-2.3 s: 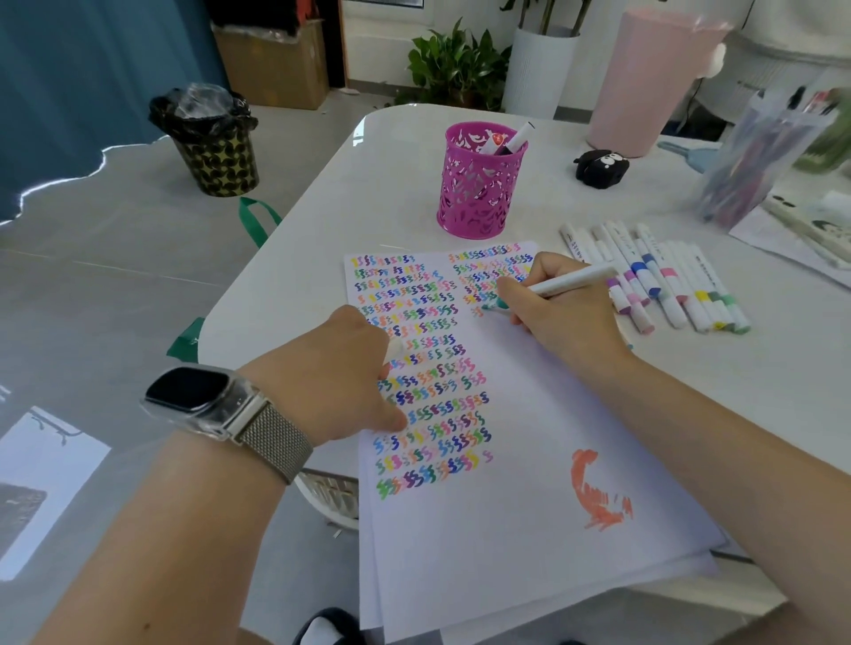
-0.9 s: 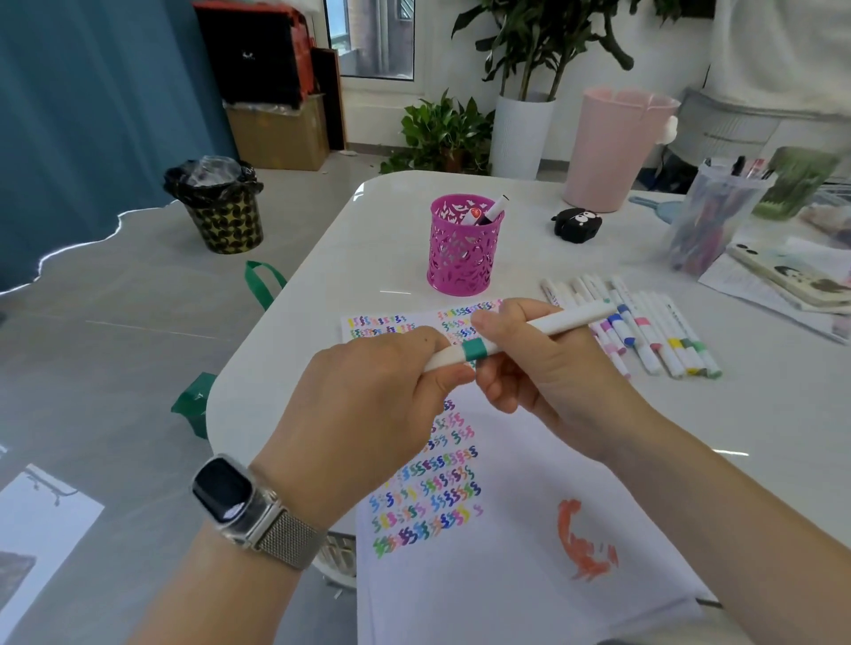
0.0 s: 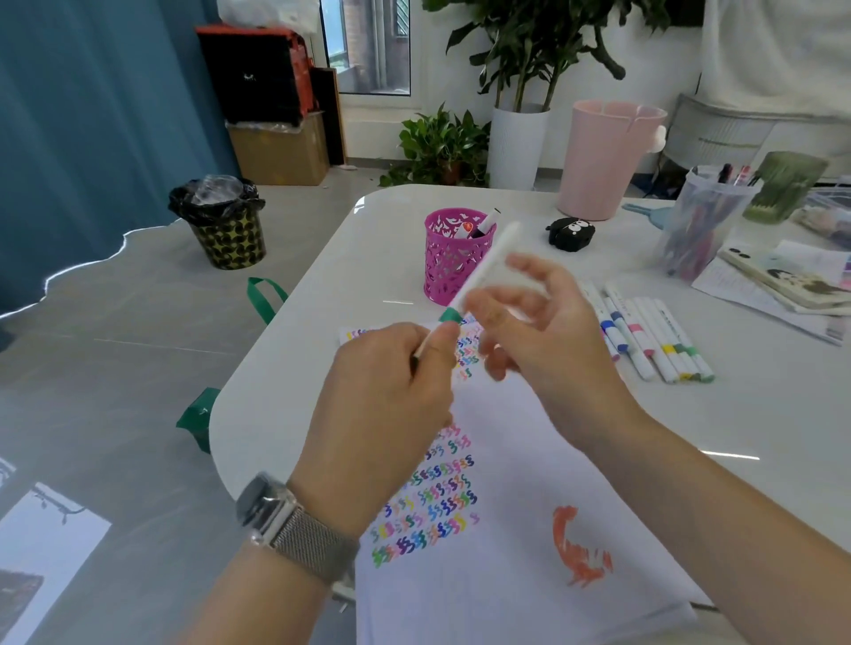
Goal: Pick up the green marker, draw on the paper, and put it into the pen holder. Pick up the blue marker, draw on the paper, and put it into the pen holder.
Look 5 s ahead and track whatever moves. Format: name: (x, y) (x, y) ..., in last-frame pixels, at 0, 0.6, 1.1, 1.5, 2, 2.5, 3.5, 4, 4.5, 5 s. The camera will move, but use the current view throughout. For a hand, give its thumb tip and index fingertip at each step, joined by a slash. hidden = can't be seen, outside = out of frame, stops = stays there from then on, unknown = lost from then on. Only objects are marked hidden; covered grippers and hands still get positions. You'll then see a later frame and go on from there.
white marker with green band: (468, 289) (510, 144) (470, 230) stops
white marker with blue band: hidden (529, 342) (529, 342) (556, 336) (548, 310) (673, 290) (579, 336) (660, 304) (557, 310) (525, 345)
left hand: (452, 318)/(448, 372) (434, 404)/(406, 389) (428, 423)/(398, 401) (426, 421)/(399, 398) (495, 370)/(475, 369) (449, 396)/(436, 449) (535, 379)/(503, 428) (452, 372)/(429, 433) (462, 440)/(411, 397) (462, 440)/(406, 428)
right hand: (457, 302)/(484, 260) (506, 140)/(528, 116) (542, 374)/(556, 361) (580, 354)/(579, 352) (501, 280)/(514, 339) (684, 227)/(712, 271) (537, 271)/(573, 324) (681, 235)/(708, 278) (499, 304)/(509, 318) (478, 343)/(508, 362)

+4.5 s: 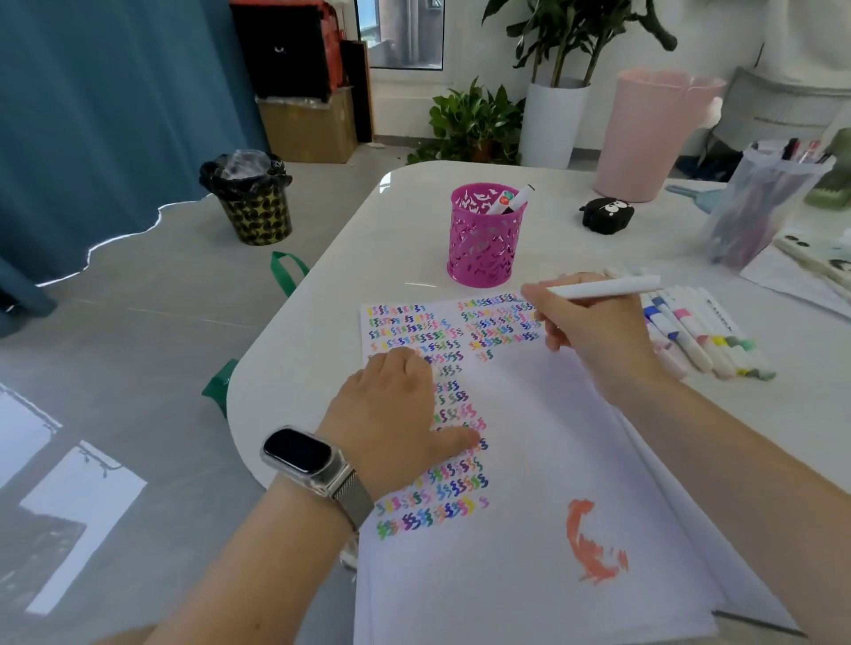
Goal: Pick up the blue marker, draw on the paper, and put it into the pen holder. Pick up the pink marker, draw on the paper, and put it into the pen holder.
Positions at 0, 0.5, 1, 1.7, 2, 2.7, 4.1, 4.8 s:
white marker with blue band: (592, 289) (551, 328) (553, 327) (626, 304) (590, 313) (548, 302) (503, 205) (503, 205)
white marker with pink band: (589, 304) (589, 304) (589, 304) hidden hidden hidden (573, 305) (549, 338)
left hand: (480, 423)/(429, 376) (480, 423)/(423, 407) (480, 424)/(422, 412) (493, 329)/(485, 330) (503, 328)/(500, 332) (513, 320)/(495, 362) (433, 388)/(409, 372) (531, 357)/(475, 399)
right hand: (527, 282)/(537, 298) (502, 323)/(533, 345) (506, 331)/(535, 344) (565, 277)/(564, 305) (543, 287)/(570, 320) (507, 279)/(520, 297) (590, 308)/(605, 320) (524, 277)/(557, 319)

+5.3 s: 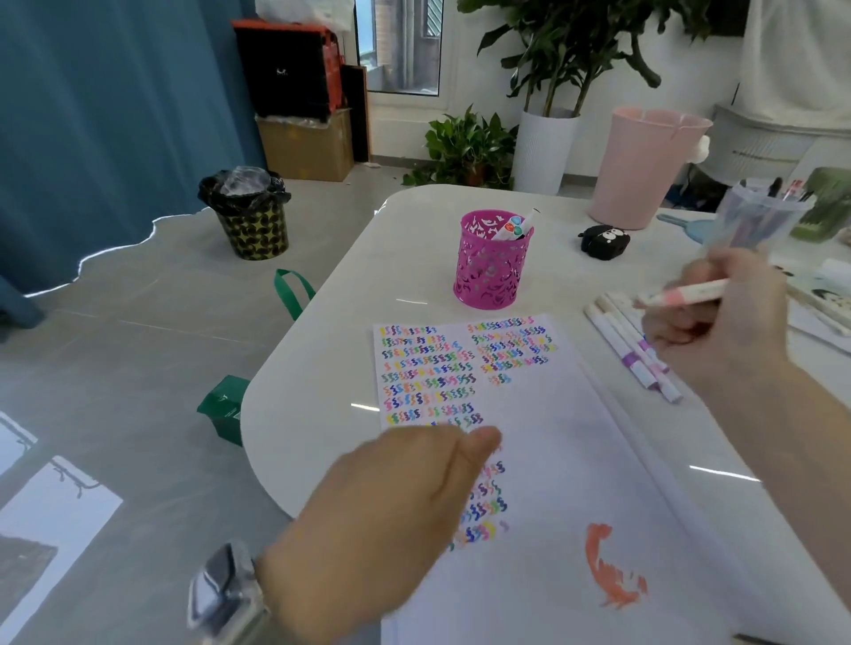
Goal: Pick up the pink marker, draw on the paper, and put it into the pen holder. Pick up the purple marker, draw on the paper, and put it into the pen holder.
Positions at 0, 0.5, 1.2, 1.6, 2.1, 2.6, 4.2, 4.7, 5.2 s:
white marker with pink band: (694, 294) (578, 343) (574, 343) (634, 307) (618, 340) (575, 383) (479, 222) stops
white marker with purple band: (621, 346) (621, 346) (621, 346) (621, 346) (621, 346) (621, 346) (603, 338) (594, 348) (664, 295)
left hand: (506, 428)/(442, 489) (490, 470)/(442, 442) (490, 477)/(442, 439) (476, 377)/(467, 413) (531, 381)/(521, 403) (515, 423)/(486, 451) (443, 411)/(417, 383) (545, 392)/(529, 378) (607, 409)/(577, 471)
right hand: (692, 258)/(706, 281) (516, 346)/(552, 364) (518, 356)/(553, 362) (565, 279)/(563, 302) (552, 315)/(580, 358) (502, 387)/(560, 411) (615, 347)/(620, 354) (510, 330)/(542, 370) (619, 282)/(638, 290)

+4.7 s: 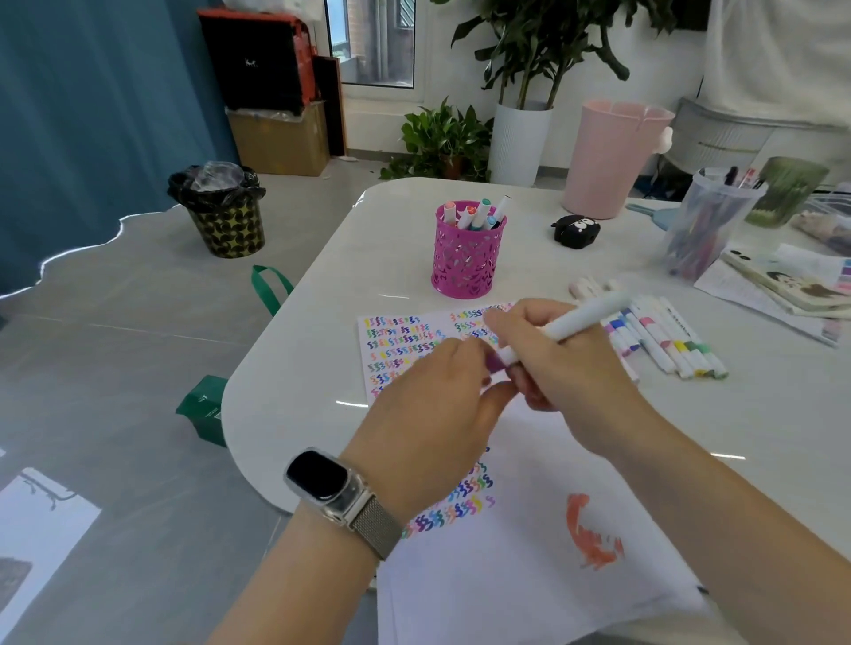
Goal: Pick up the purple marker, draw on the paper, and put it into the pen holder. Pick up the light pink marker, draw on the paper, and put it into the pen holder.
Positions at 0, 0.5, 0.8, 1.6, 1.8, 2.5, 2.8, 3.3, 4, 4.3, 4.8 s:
white marker with purple band: (558, 328) (625, 279) (601, 292) (549, 329) (551, 328) (600, 331) (567, 343) (575, 358) (507, 294) (556, 203) (476, 218)
left hand: (518, 374)/(503, 363) (574, 387)/(547, 445) (473, 403)/(458, 422) (463, 426)/(451, 430) (476, 428)/(457, 440) (490, 353)/(483, 370) (503, 362)/(496, 372) (512, 379)/(514, 424) (492, 336)/(478, 383) (446, 322)/(435, 323) (431, 402)/(400, 377)
right hand: (483, 318)/(514, 353) (586, 269)/(603, 276) (572, 257)/(548, 294) (503, 335)/(530, 352) (506, 340)/(532, 349) (533, 322)/(531, 340) (507, 333)/(527, 355) (505, 339)/(560, 373) (492, 361)/(477, 301) (542, 187)/(554, 159) (597, 245)/(596, 243)

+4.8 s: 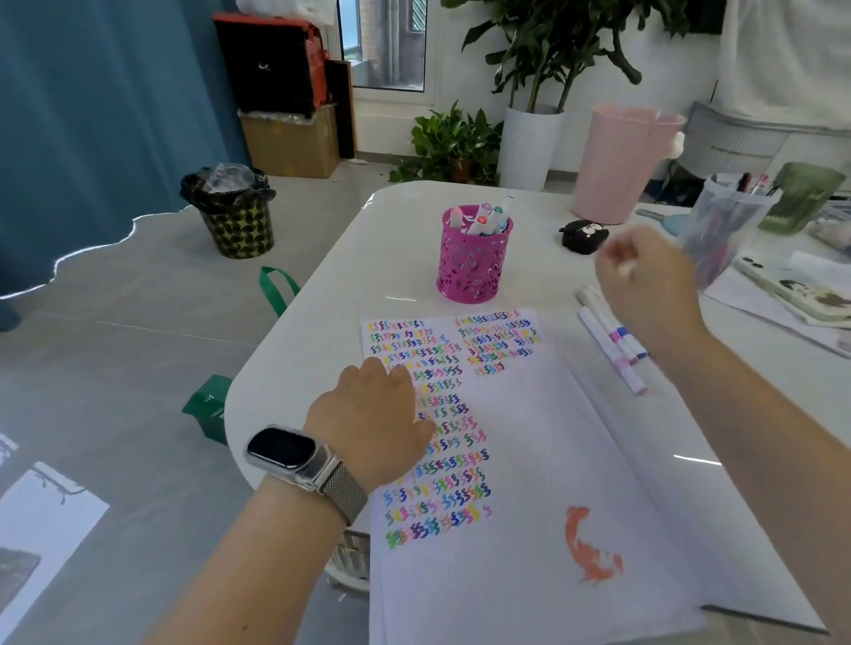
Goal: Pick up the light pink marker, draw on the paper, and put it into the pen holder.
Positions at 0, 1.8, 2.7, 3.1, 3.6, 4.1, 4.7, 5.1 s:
white marker with light pink band: (612, 351) (648, 305) (558, 332) (559, 332) (600, 347) (577, 348) (547, 359) (550, 363)
left hand: (432, 407)/(402, 381) (434, 296)/(429, 363) (464, 431)/(420, 405) (468, 431)/(421, 402) (488, 362)/(466, 392) (493, 372)/(467, 389) (496, 371)/(501, 386) (509, 377)/(494, 402)
right hand: (603, 251)/(603, 249) (679, 270)/(667, 285) (514, 339)/(547, 349) (515, 340)/(553, 347) (562, 321)/(549, 348) (545, 330)/(535, 352) (497, 340)/(535, 368) (494, 343)/(531, 372)

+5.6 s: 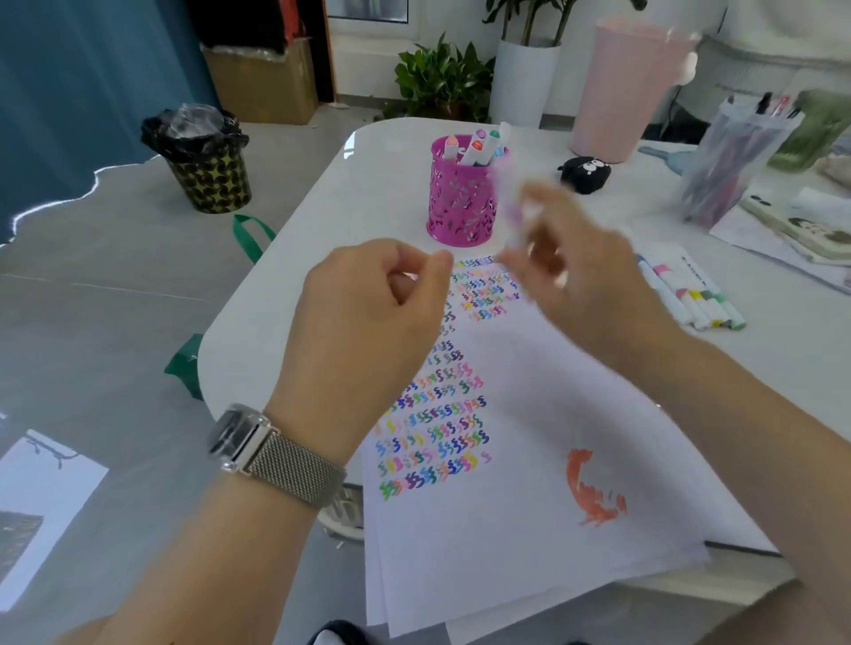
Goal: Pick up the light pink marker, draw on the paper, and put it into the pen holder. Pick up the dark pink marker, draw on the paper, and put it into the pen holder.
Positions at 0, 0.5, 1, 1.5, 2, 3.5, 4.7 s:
white marker with light pink band: (511, 206) (506, 143) stops
white marker with dark pink band: (614, 272) (614, 272) (614, 272) (593, 261) (548, 305) (576, 286) (588, 271)
left hand: (450, 245)/(446, 281) (438, 368)/(410, 336) (458, 371)/(419, 337) (482, 348)/(449, 303) (509, 321)/(483, 339) (507, 406)/(445, 363) (509, 301)/(505, 310)
right hand: (499, 244)/(496, 194) (530, 103)/(568, 55) (599, 287)/(621, 281) (600, 282)/(595, 315) (558, 229)/(586, 281) (530, 281)/(553, 301) (531, 255)/(570, 284)

